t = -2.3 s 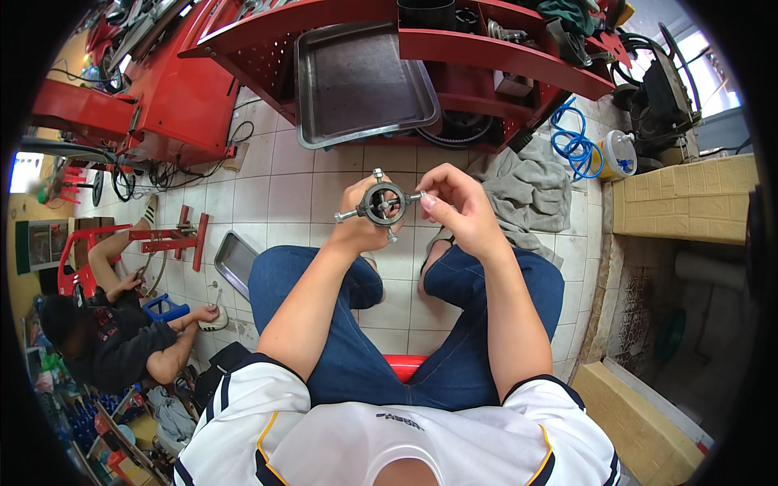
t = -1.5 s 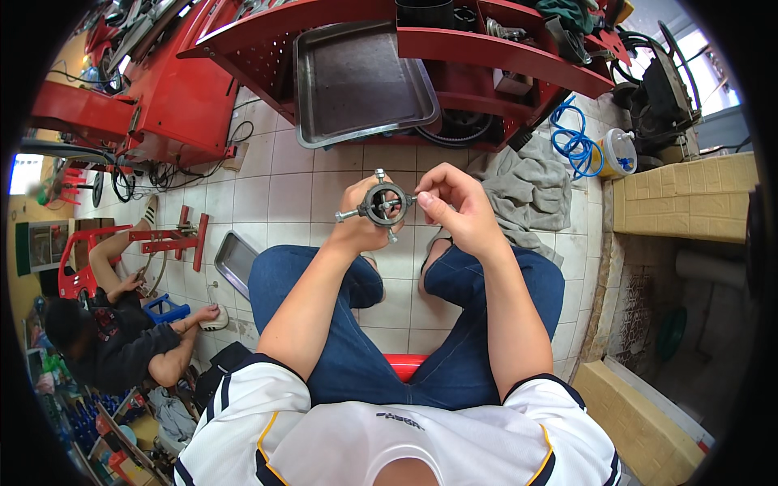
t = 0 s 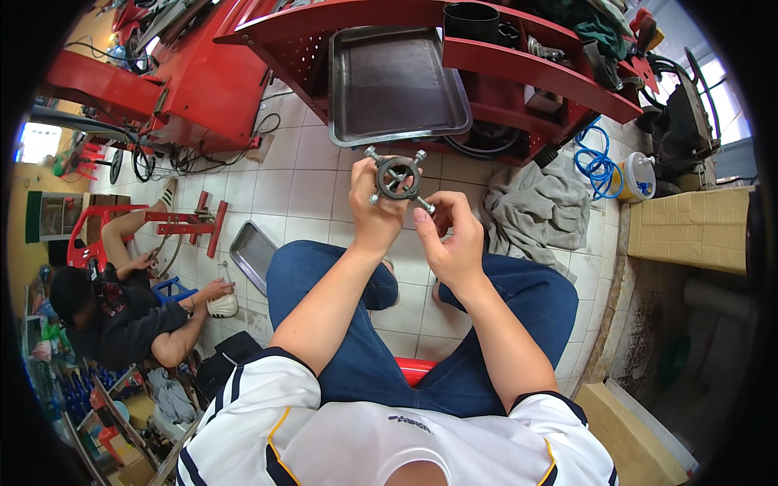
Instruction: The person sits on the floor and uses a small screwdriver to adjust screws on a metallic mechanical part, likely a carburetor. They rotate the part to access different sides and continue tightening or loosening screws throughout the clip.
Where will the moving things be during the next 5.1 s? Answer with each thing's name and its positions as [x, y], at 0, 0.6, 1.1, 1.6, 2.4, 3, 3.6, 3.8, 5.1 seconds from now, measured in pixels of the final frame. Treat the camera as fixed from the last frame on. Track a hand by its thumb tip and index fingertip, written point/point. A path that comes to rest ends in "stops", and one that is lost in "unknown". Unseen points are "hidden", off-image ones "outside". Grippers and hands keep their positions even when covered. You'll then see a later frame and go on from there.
metal ring with four radial bolts: [397, 179] [395, 186] [396, 185] [400, 189] [395, 184] [397, 185] [398, 185] [399, 184] [426, 196]
left hand: [414, 176]/[400, 166] [414, 176]/[402, 169] [411, 177]/[409, 176] [409, 180]/[409, 175] [410, 177]/[407, 175] [411, 177]/[408, 175] [411, 180]/[411, 177] [413, 180]/[412, 175] [427, 213]/[437, 198]
right hand: [417, 212]/[428, 207] [438, 199]/[433, 207] [432, 198]/[429, 208] [432, 203]/[425, 218] [436, 197]/[424, 209] [431, 199]/[421, 212] [420, 207]/[425, 204] [423, 207]/[427, 202] [454, 190]/[459, 171]

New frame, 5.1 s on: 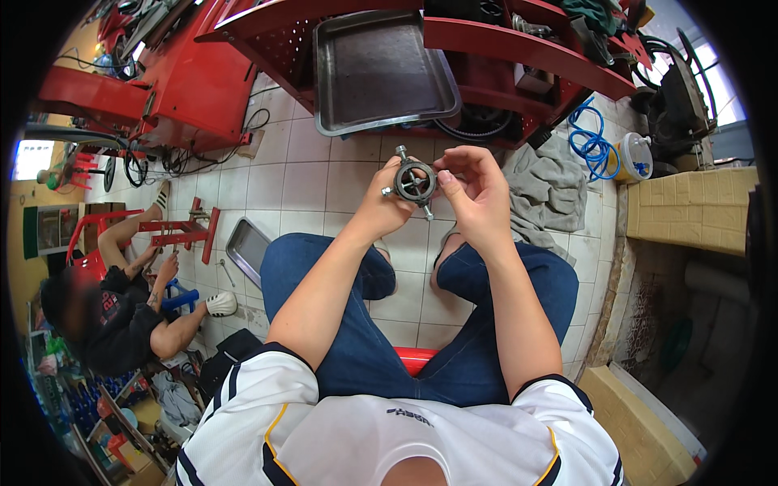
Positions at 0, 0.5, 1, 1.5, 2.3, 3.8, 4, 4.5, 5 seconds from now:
left hand: [419, 198]/[428, 182] [436, 196]/[430, 168] [438, 190]/[433, 174] [441, 194]/[430, 184] [442, 199]/[432, 186] [428, 197]/[430, 182] stops
right hand: [443, 173]/[448, 154] [442, 173]/[447, 155] [443, 171]/[442, 162] [438, 176]/[438, 178] [438, 182]/[438, 181] [446, 171]/[444, 181] [444, 170]/[442, 182] [444, 169]/[445, 190] [445, 170]/[445, 192]

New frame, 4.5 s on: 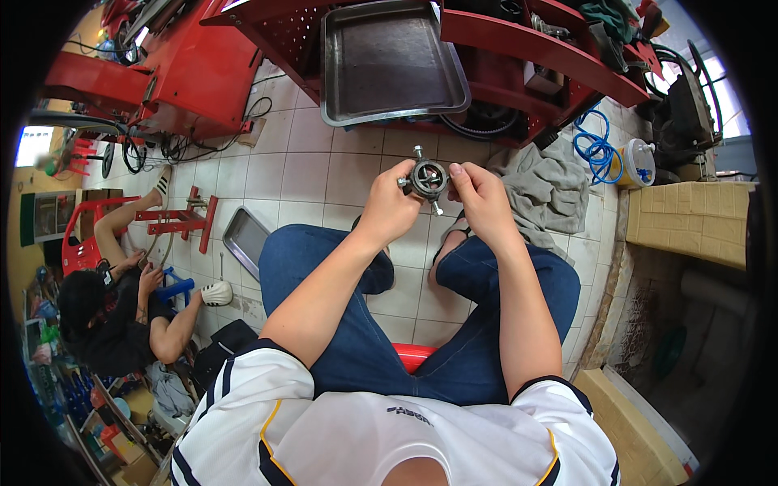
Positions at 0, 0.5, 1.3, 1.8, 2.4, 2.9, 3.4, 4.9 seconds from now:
right hand: [453, 166]/[451, 187] [453, 166]/[452, 189] [454, 169]/[457, 185] [454, 177]/[451, 171] [457, 174]/[455, 188] [449, 188]/[455, 191] [456, 187]/[459, 181] [453, 181]/[452, 189]

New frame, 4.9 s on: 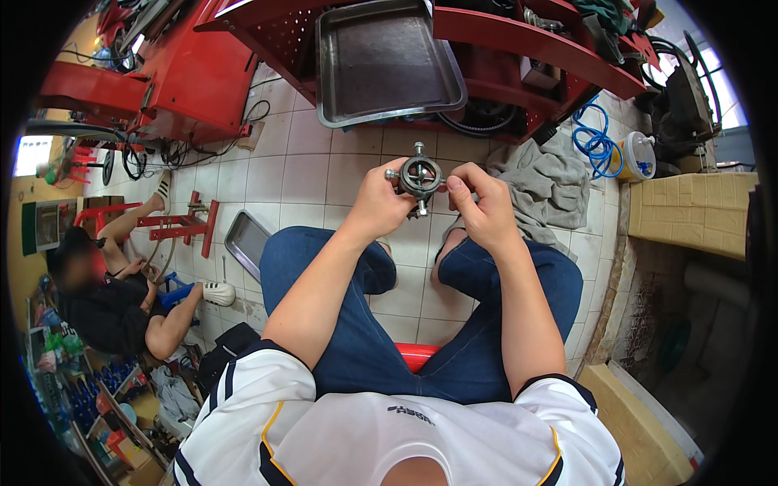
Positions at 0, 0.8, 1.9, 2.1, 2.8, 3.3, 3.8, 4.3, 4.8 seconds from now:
metal ring with four radial bolts: [419, 176] [417, 168] [450, 204] [452, 196] [424, 157] stops
left hand: [423, 191]/[433, 179] [414, 176]/[417, 156] [429, 165]/[454, 182] [448, 182]/[456, 179] [425, 163]/[412, 142] stops
right hand: [450, 180]/[450, 187] [431, 176]/[427, 185] [456, 191]/[462, 191] [455, 186]/[459, 186] [449, 168]/[443, 176] [451, 164]/[438, 179] [449, 163]/[441, 167] [449, 171]/[448, 162] [446, 174]/[448, 166]

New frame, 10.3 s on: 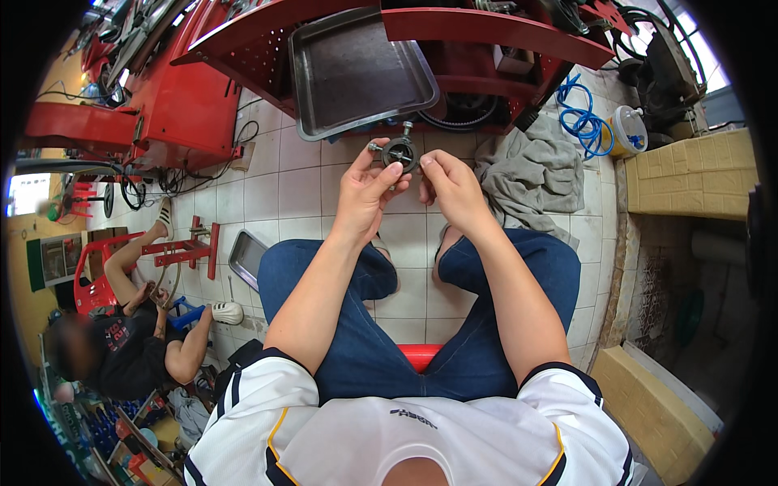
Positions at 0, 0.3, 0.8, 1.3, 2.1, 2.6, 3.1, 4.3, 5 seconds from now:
right hand: [424, 160]/[418, 171] [425, 159]/[422, 163] [421, 161]/[422, 165] [426, 155]/[422, 162] [425, 159]/[419, 172] [424, 165]/[422, 169] [425, 157]/[420, 175] [412, 178]/[418, 182] [414, 170]/[418, 173]

